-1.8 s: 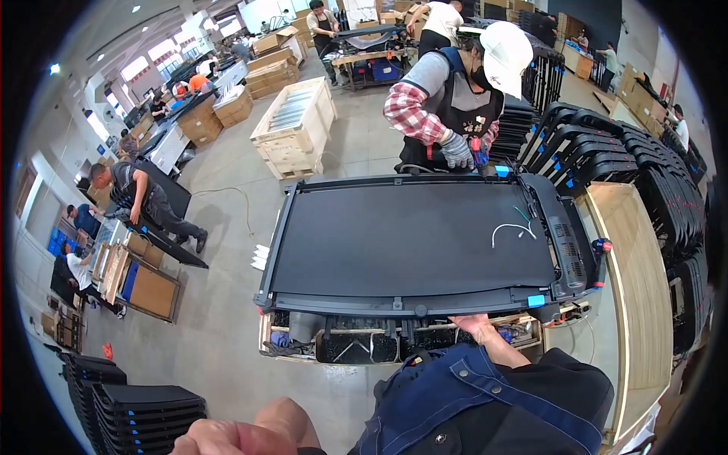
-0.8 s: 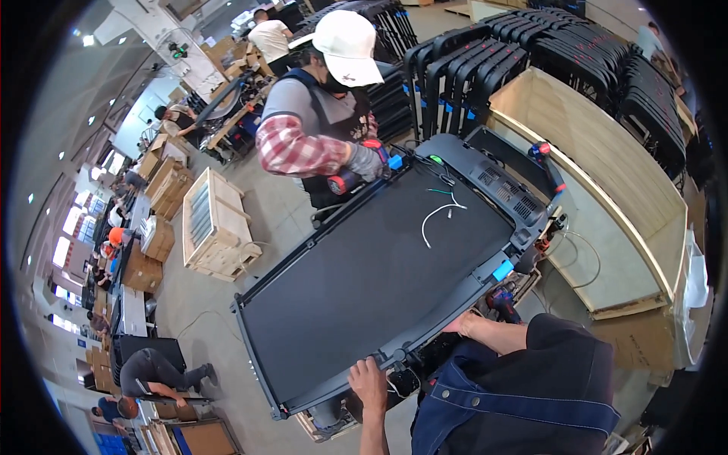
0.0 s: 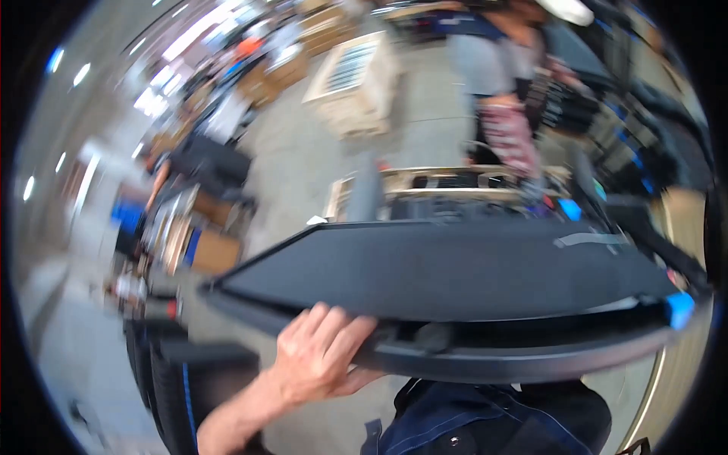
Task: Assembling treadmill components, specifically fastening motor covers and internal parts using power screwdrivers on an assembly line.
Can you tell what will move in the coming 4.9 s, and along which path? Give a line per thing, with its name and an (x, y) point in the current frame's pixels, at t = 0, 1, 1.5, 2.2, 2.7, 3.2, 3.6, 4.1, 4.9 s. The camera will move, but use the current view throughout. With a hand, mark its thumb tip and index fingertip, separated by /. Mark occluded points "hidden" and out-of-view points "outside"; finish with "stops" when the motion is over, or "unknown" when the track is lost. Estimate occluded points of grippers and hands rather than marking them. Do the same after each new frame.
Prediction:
assembled black treadmill: (455, 290) (249, 355) (215, 298) (194, 265) (183, 260) (177, 246) (187, 247) (201, 256) (201, 256)
left hand: (384, 364)/(370, 327) (176, 417)/(160, 392) (143, 332)/(142, 309) (180, 285)/(184, 282) (183, 288)/(186, 286) (177, 280)/(178, 277) (181, 280)/(186, 278) (219, 290)/(221, 294) (278, 334)/(281, 335)
right hand: (546, 274)/(532, 265) (357, 297)/(339, 305) (261, 280)/(255, 291) (215, 234)/(212, 244) (201, 219)/(202, 226) (197, 215)/(200, 219) (227, 257)/(229, 260) (245, 349)/(249, 350) (285, 383)/(287, 382)

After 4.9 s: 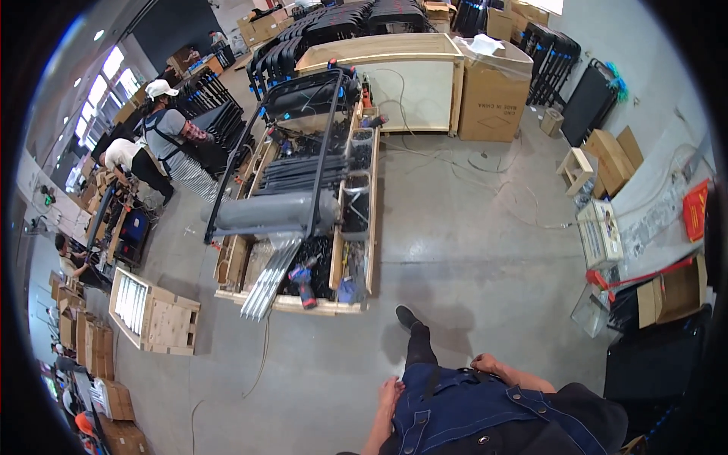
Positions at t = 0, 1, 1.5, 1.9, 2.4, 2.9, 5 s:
black metal crossbar: hidden (312, 190) (296, 194) (335, 178) (402, 163) (365, 107) hidden
running deck board with belt: hidden hidden hidden (249, 48) (249, 48) (249, 48) (277, 121)
left hand: (394, 376)/(398, 377) (422, 308)/(427, 309) (439, 274)/(442, 280) (416, 254)/(420, 255) (359, 197)/(365, 198) (325, 91)/(322, 103) (290, 134)/(290, 139)
right hand: (471, 363)/(471, 364) (338, 195)/(336, 191) (313, 199)/(316, 204) (345, 184)/(350, 187) (432, 134)/(435, 134) (415, 110)/(411, 118) (313, 138)/(308, 143)

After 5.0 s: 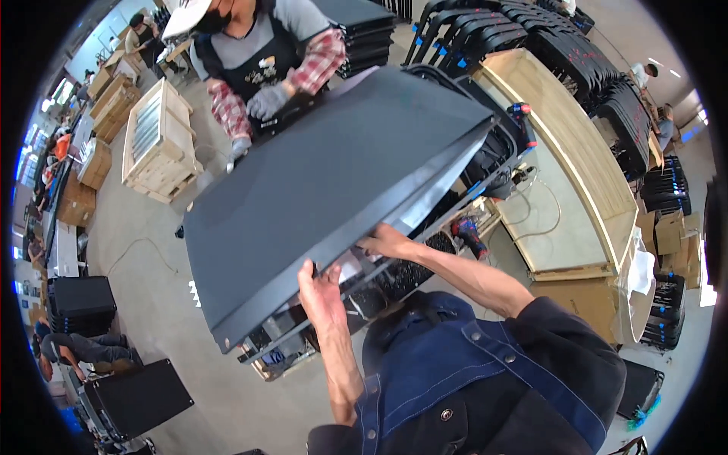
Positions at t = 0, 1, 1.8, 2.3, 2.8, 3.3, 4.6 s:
running deck board with belt: (330, 188) (332, 198) (336, 202) (339, 201) (323, 211) stops
black pneumatic screwdriver: hidden hidden hidden hidden (533, 167) (533, 167) (605, 163)
left hand: (305, 264)/(309, 255) (309, 310)/(319, 307) (297, 308)/(307, 296) (286, 316)/(289, 302) (305, 332)/(323, 331) (402, 319)/(396, 332) (344, 334)/(343, 339)
right hand: (360, 243)/(359, 226) (489, 162)/(496, 167) (496, 185)/(501, 174) (491, 193)/(495, 176) (528, 187)/(531, 179) (521, 191)/(524, 182) (594, 157)/(591, 155)

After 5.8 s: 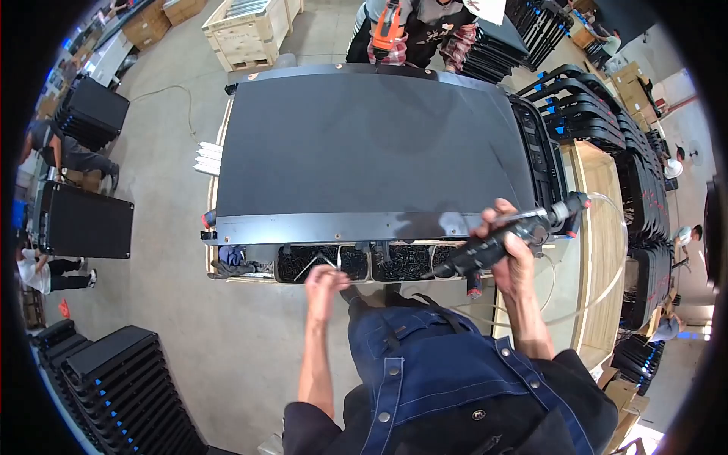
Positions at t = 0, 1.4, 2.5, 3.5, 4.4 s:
black pneumatic screwdriver: (506, 241) (432, 198) (428, 207) stops
L-shaped metal socket wrench: (315, 264) (315, 264) (333, 273) (373, 312) (402, 284)
left hand: (332, 271)/(334, 267) (373, 231)/(392, 242) (312, 275)/(316, 265) (369, 291)/(366, 289) (395, 288)/(394, 277)
right hand: (508, 237)/(500, 203) (396, 216)/(399, 186) (356, 275)/(356, 267) (385, 280)/(375, 280) (414, 274)/(406, 275)

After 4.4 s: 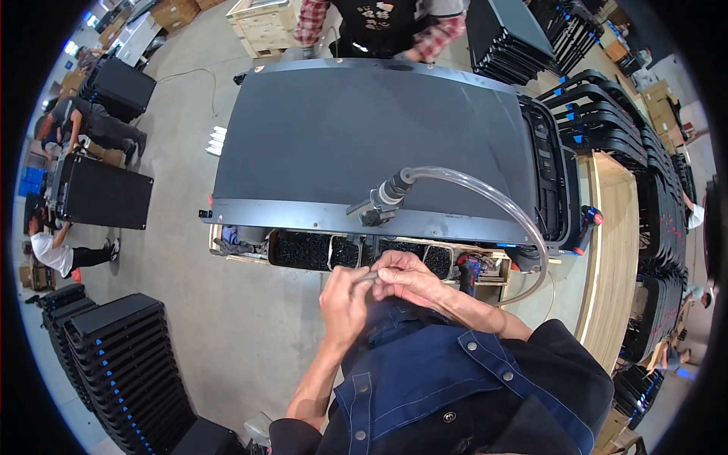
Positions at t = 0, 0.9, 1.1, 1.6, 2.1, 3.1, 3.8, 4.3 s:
black pneumatic screwdriver: (383, 200) (383, 200) (383, 200) (384, 204) (376, 190) (352, 201) (389, 174) (560, 320)
L-shaped metal socket wrench: (366, 279) (370, 261) (357, 275) (364, 271) (363, 256) (377, 258) (305, 252) (305, 252)
left hand: (365, 282)/(364, 271) (385, 263)/(383, 260) (388, 266)/(385, 264) (376, 231)/(380, 235) (374, 219)/(378, 220) (381, 230)/(381, 223) (342, 237)/(339, 229) (350, 216)/(362, 213)
right hand: (383, 271)/(376, 271) (394, 259)/(395, 261) (394, 260)/(394, 267) (364, 226)/(377, 179) (361, 225)/(361, 192) (355, 228)/(353, 183) (375, 191)/(391, 167) (549, 308)/(549, 314)

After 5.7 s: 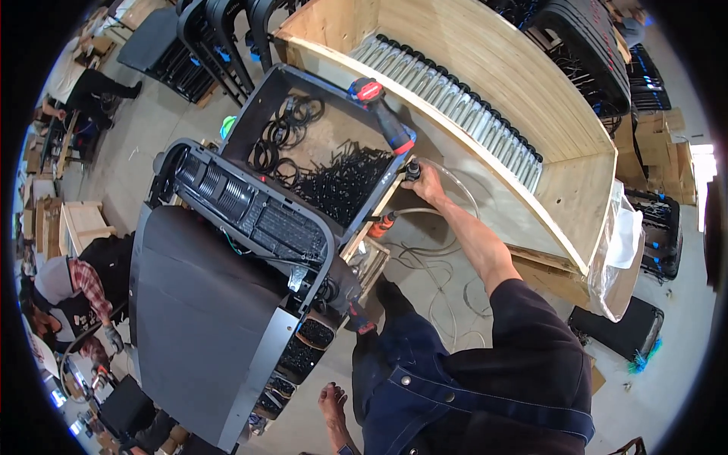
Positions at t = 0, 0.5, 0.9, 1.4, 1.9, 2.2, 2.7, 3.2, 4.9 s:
black pneumatic screwdriver: (412, 172) (403, 188) stops
orange pneumatic screwdriver: (381, 225) (381, 225) (398, 217) (450, 316) (452, 335) (449, 381) (381, 399) (344, 372) (257, 294)
handful of small black screws: hidden hidden hidden hidden (302, 359) (304, 361) (302, 370) (312, 397) (333, 338)
left hand: (329, 386)/(333, 386) (345, 392)/(349, 392) (318, 375)/(318, 375) (313, 349)/(298, 345) (303, 358)/(298, 352) (295, 358)/(299, 356) (300, 371)/(299, 361) (305, 396)/(309, 389) (313, 328)/(326, 322)
right hand: (401, 186)/(406, 168) (397, 254)/(400, 242) (381, 241)/(380, 226) (428, 335)/(429, 321) (431, 364)/(429, 350) (419, 422)/(419, 401) (340, 449)/(332, 423) (307, 434)/(291, 406) (244, 377)/(221, 361)

